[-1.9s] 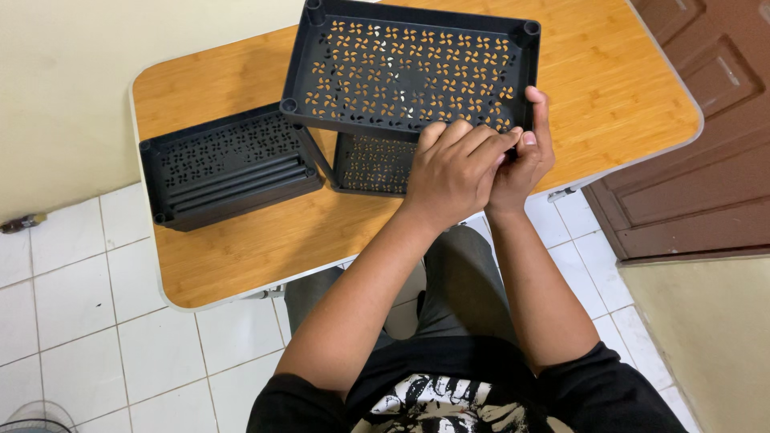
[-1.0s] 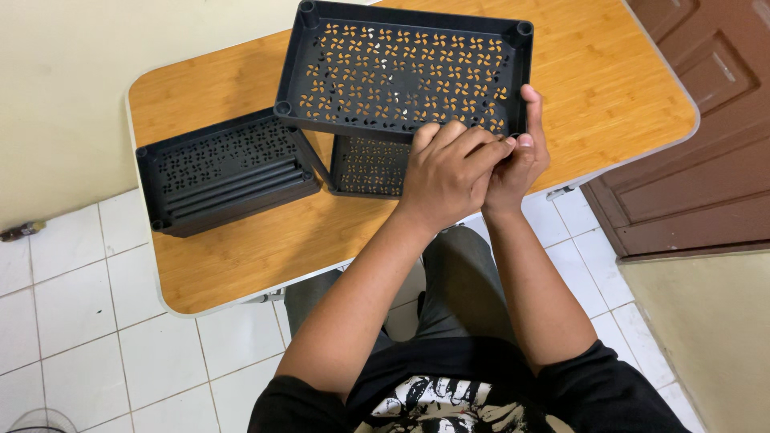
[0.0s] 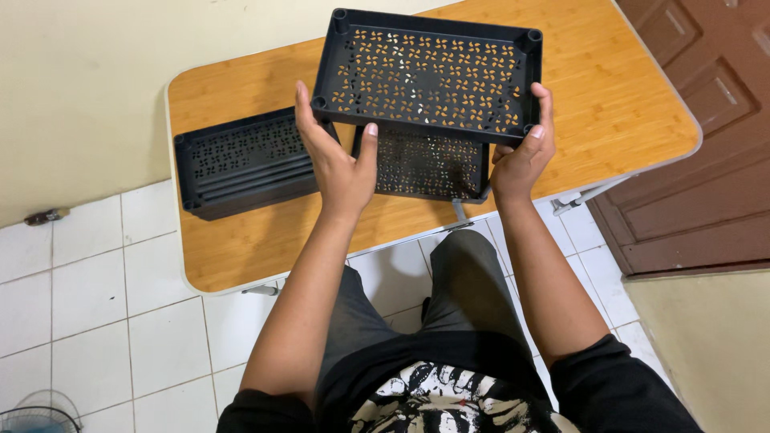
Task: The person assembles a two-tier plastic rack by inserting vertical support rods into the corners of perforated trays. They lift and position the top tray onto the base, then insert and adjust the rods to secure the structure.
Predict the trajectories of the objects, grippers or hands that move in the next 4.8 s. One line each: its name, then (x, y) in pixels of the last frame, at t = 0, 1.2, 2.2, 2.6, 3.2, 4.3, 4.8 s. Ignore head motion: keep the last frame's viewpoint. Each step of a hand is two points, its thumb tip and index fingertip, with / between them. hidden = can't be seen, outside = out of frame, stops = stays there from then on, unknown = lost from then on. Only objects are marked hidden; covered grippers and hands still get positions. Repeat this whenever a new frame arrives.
black perforated plastic tray: (428, 77) (450, 70) (433, 60) (429, 58) (428, 59) (427, 65) (435, 66)
black rack base tray with support rods: (421, 162) (428, 162) (433, 164) (433, 163) (443, 174) (451, 193) (383, 174)
left hand: (369, 126)/(299, 87) (420, 172)/(400, 139) (430, 157)/(435, 138) (425, 153)/(438, 139) (445, 154)/(465, 139) (462, 143)/(476, 131) (472, 147)/(487, 138)
right hand: (545, 123)/(535, 84) (495, 108)/(545, 79) (449, 130)/(484, 86) (455, 127)/(478, 83) (479, 121)/(486, 80) (522, 145)/(487, 91) (507, 135)/(508, 83)

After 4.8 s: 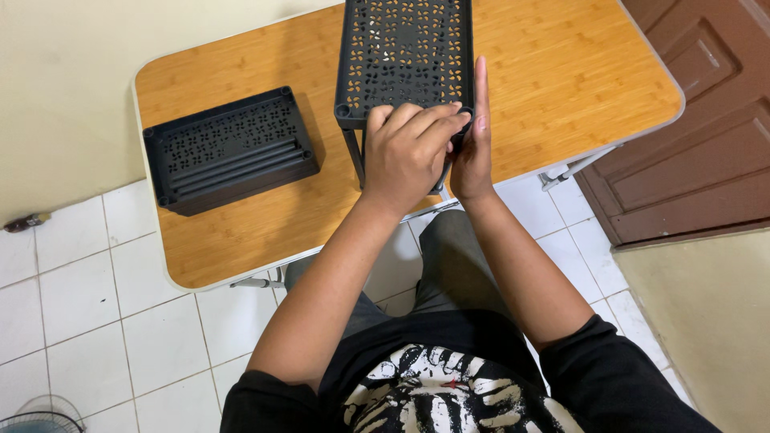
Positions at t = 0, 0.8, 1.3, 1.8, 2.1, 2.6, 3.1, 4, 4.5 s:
black rack base tray with support rods: (361, 162) (361, 162) (361, 161) (365, 158) (368, 155) (370, 151) stops
left hand: (448, 129)/(463, 118) (451, 129)/(463, 120) (455, 129)/(463, 120) (459, 128)/(465, 117) (458, 129)/(467, 115) (459, 129)/(467, 119) (461, 128)/(469, 117) stops
right hand: (483, 115)/(484, 60) (488, 109)/(469, 63) (483, 110)/(467, 68) (479, 111)/(462, 71) (481, 110)/(461, 79) (482, 114)/(462, 90) (487, 119)/(474, 71) stops

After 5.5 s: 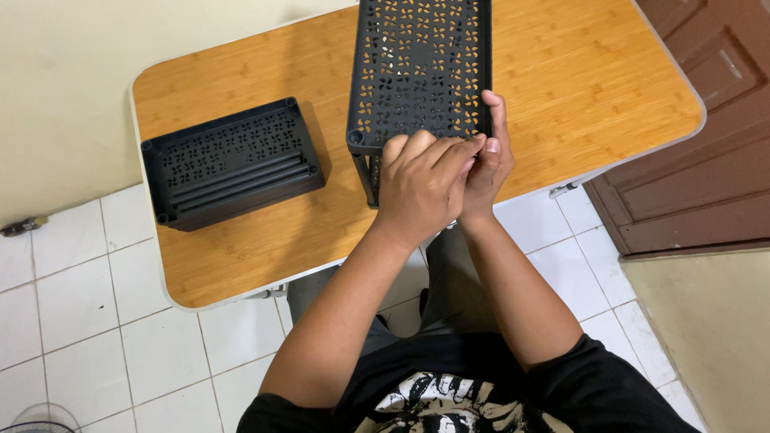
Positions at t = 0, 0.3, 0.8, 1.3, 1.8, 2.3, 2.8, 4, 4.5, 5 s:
black perforated plastic tray: (421, 60) (422, 59) (419, 60) (419, 62) (418, 59) (412, 65) (419, 63) (393, 62) (392, 54) (394, 55)
black rack base tray with support rods: (374, 173) (374, 173) (373, 177) (372, 175) (362, 168) (402, 177) (406, 166) (360, 156) (359, 147) (370, 144)
left hand: (468, 158)/(483, 139) (468, 158)/(481, 141) (469, 159)/(479, 140) (469, 161)/(480, 141) (449, 168)/(469, 138) (387, 163)/(377, 125) (404, 173)/(415, 138) (456, 150)/(462, 137) (450, 130)/(460, 112) (456, 129)/(465, 123)
right hand: (499, 136)/(484, 93) (498, 139)/(481, 98) (495, 140)/(478, 97) (497, 140)/(475, 99) (496, 138)/(483, 92) (497, 127)/(480, 82) (529, 92)/(499, 56) (498, 110)/(517, 71) (544, 122)/(513, 61) (532, 121)/(523, 64)

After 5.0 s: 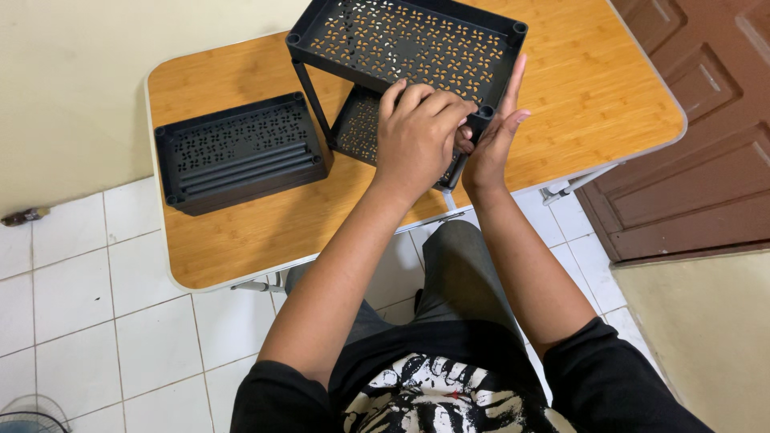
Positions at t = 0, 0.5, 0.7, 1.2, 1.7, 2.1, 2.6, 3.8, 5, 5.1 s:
black rack base tray with support rods: (373, 129) (373, 129) (373, 129) (373, 129) (373, 129) (373, 129) (373, 129) (373, 129) (399, 151) (401, 150)
left hand: (462, 116)/(471, 110) (470, 126)/(485, 104) (482, 127)/(488, 102) (486, 125)/(496, 99) (481, 132)/(489, 110) (475, 133)/(490, 111) (479, 131)/(490, 111) (469, 133)/(493, 107) (349, 153)/(343, 125) (350, 151)/(343, 127)
right hand: (532, 110)/(524, 62) (498, 102)/(513, 61) (499, 105)/(504, 60) (504, 112)/(501, 72) (500, 115)/(504, 77) (497, 117)/(498, 90) (503, 120)/(498, 96) (510, 109)/(508, 85) (536, 46)/(536, 31) (533, 44)/(545, 29)

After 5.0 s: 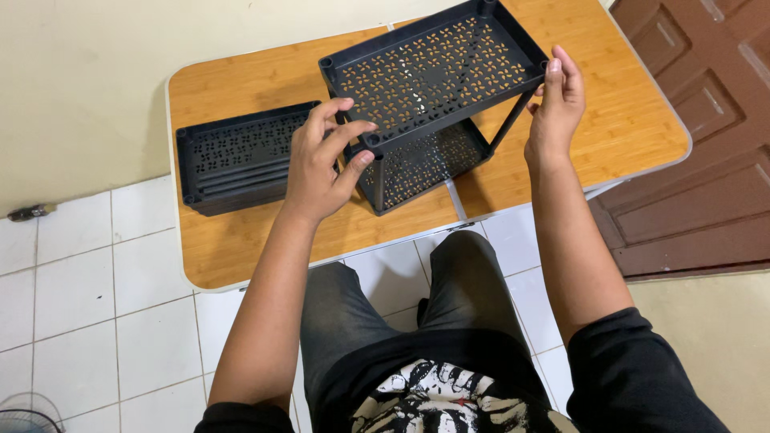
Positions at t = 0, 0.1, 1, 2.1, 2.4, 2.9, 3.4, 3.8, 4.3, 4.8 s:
black perforated plastic tray: (433, 72) (432, 71) (455, 57) (452, 50) (448, 49) (435, 57) stops
black rack base tray with support rods: (421, 156) (423, 155) (435, 152) (436, 159) (434, 162) (432, 163) (432, 174) (436, 177) stops
left hand: (374, 155)/(370, 129) (375, 154)/(370, 130) (435, 148)/(431, 131) (444, 142)/(439, 124) (447, 143)/(438, 127) (451, 144)/(445, 129) (454, 144)/(448, 132) (461, 142)/(445, 133) (465, 141)/(451, 131) (466, 139)/(454, 128)
right hand: (553, 63)/(553, 49) (550, 61)/(562, 48) (457, 138)/(489, 93) (461, 132)/(474, 86) (464, 126)/(472, 84) (467, 124)/(472, 86) (471, 126)/(475, 84) (494, 142)/(478, 84) (490, 141)/(477, 93) (479, 144)/(476, 92)

